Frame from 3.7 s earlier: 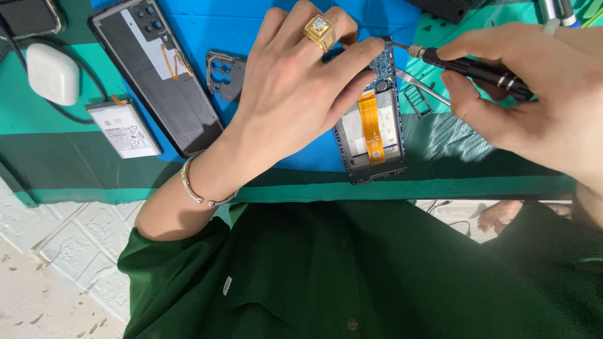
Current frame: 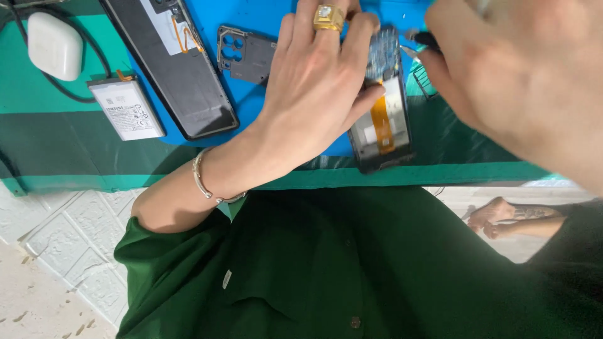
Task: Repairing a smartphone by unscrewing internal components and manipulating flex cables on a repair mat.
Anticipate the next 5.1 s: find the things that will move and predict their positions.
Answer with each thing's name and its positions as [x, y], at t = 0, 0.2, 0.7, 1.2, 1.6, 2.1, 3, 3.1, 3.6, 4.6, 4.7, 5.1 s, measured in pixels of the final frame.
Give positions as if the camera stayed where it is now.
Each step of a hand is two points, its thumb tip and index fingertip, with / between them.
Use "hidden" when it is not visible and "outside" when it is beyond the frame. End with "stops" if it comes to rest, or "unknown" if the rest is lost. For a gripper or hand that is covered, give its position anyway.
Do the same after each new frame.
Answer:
opened smartphone chassis with orange flex cable: [377, 102] [374, 106] [373, 118] [401, 168] [391, 186] [396, 178] [395, 173] [394, 171] [387, 179] [381, 175] stops
black precision screwdriver with silver collar: [432, 42] [430, 65] [422, 79] [499, 190] [475, 221] [482, 225] [486, 208] [485, 208] [482, 207] [505, 230] stops
left hand: [379, 76]/[362, 37] [378, 92]/[365, 24] [373, 92]/[344, 31] [405, 176]/[404, 150] [392, 199]/[413, 217] [400, 191]/[420, 212] [401, 185]/[425, 200] [400, 182]/[423, 197] [385, 176]/[415, 196] [391, 173]/[422, 207] [394, 174]/[420, 209] [394, 176]/[417, 214]
right hand: [424, 53]/[466, 48] [425, 70]/[455, 68] [414, 81]/[450, 86] [511, 199]/[493, 169] [486, 241]/[481, 193] [491, 239]/[485, 200] [494, 223]/[489, 185] [493, 223]/[489, 183] [487, 223]/[492, 186] [472, 234]/[494, 208] [492, 246]/[483, 204] [491, 247]/[478, 205]

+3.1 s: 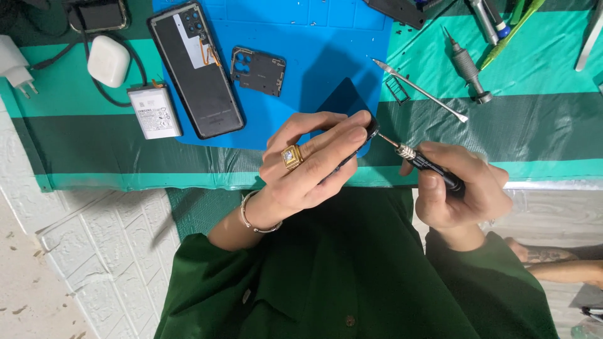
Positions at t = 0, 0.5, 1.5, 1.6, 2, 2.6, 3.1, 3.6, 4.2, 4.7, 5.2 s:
left hand: [356, 138]/[361, 130] [345, 133]/[355, 128] [352, 136]/[362, 139] [354, 136]/[361, 139] [354, 137]/[359, 142] [351, 140]/[357, 140] [355, 143]/[357, 142] [354, 142]/[357, 140] stops
right hand: [427, 171]/[426, 148] [421, 169]/[426, 147] [406, 170]/[421, 153] [417, 173]/[415, 153] [416, 173]/[411, 153] [416, 172]/[413, 156] [407, 176]/[407, 151] [399, 172]/[417, 153] [425, 170]/[407, 156] [417, 174]/[407, 149] [417, 174]/[416, 149]

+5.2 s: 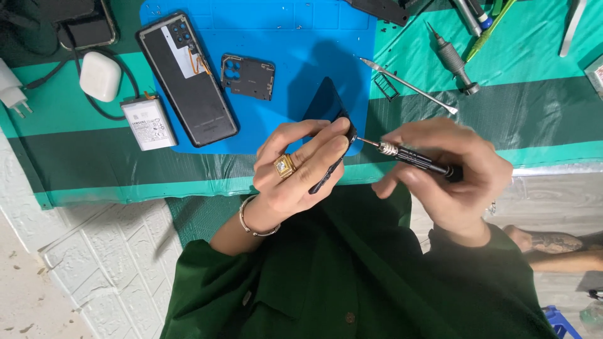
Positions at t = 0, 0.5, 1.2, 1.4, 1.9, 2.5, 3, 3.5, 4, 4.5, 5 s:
opened smartphone chassis with orange flex cable: [329, 127] [325, 126] [325, 127] [325, 127] [333, 129] [342, 135] [339, 149] [326, 185] [312, 172] [299, 145] [298, 134]
black precision screwdriver with silver collar: [411, 157] [410, 155] [400, 151] [404, 148] [414, 135] [413, 145] [418, 141] [424, 101] [392, 65] [337, 20] [316, 12]
left hand: [342, 137]/[343, 137] [338, 132]/[340, 135] [336, 130]/[337, 132] [335, 130]/[336, 131] [350, 141]/[354, 138] [357, 149]/[364, 139] [347, 140]/[349, 127] [327, 168]/[328, 129] [322, 160]/[320, 129] [299, 117]/[293, 92] [295, 114]/[287, 85]
right hand: [407, 166]/[406, 142] [399, 162]/[396, 149] [396, 160]/[402, 139] [404, 155]/[400, 135] [372, 135]/[381, 133] [377, 134]/[392, 130] [384, 129]/[398, 128] [387, 103]/[413, 121] [371, 80]/[376, 86] [330, 37]/[334, 42] [303, 16]/[313, 20]

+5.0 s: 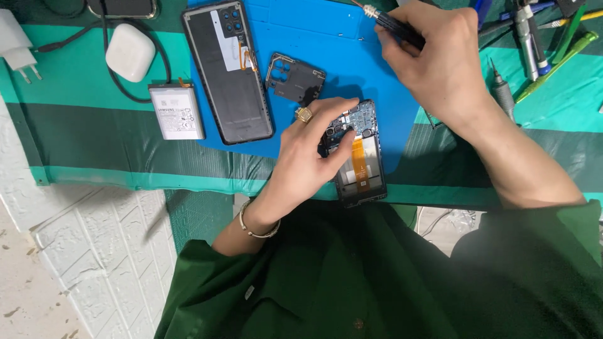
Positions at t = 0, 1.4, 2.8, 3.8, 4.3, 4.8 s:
opened smartphone chassis with orange flex cable: [355, 154] [368, 148] [373, 153] [405, 158] [404, 152] [406, 152]
black precision screwdriver with silver collar: [396, 27] [399, 163] [399, 168] [442, 193] [445, 184] [454, 179]
left hand: [354, 132]/[355, 102] [353, 155]/[343, 106] [359, 154]/[350, 113] [391, 168]/[396, 141] [389, 162]/[395, 133] [396, 160]/[397, 125]
right hand: [380, 28]/[389, 34] [393, 173]/[389, 144] [394, 179]/[393, 149] [427, 219]/[435, 179] [430, 211]/[442, 170] [435, 199]/[446, 153]

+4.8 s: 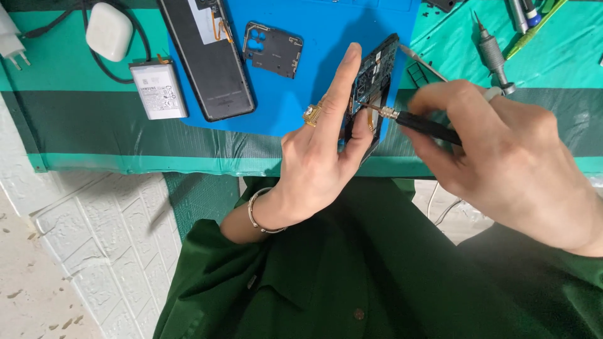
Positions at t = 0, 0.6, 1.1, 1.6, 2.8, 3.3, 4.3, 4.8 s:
opened smartphone chassis with orange flex cable: [371, 100] [368, 97] [366, 96] [363, 94] [337, 113] [345, 120] [353, 125] [361, 122]
black precision screwdriver with silver collar: [422, 124] [418, 121] [408, 116] [406, 120] [447, 117] [438, 123] [443, 130] [449, 132]
left hand: [364, 113]/[357, 68] [362, 109]/[352, 66] [358, 109]/[349, 65] [356, 108]/[345, 66] [350, 103]/[346, 75] [358, 108]/[353, 82] [362, 109]/[363, 89] [361, 117]/[373, 101]
right hand: [405, 150]/[411, 95] [404, 137]/[405, 102] [401, 146]/[398, 97] [404, 141]/[396, 106] [421, 128]/[440, 103] [414, 137]/[431, 111] [418, 148]/[440, 111] [425, 147]/[436, 115]

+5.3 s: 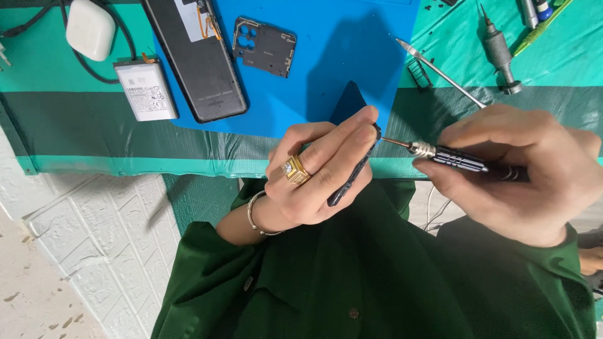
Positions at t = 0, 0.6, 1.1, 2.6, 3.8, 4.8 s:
opened smartphone chassis with orange flex cable: [354, 139] [352, 139] [351, 139] [356, 140] [353, 139] [263, 94]
black precision screwdriver with silver collar: [454, 158] [453, 162] [453, 166] [455, 164] [454, 159] [398, 122]
left hand: [353, 139]/[369, 132] [356, 143]/[370, 137] [368, 152]/[372, 145] [372, 156]/[380, 151] [364, 138]/[375, 135] [226, 85]/[193, 40]
right hand: [421, 174]/[448, 135] [422, 184]/[443, 136] [424, 186]/[442, 145] [445, 171]/[436, 157] [422, 172]/[439, 144] [386, 125]/[386, 110]

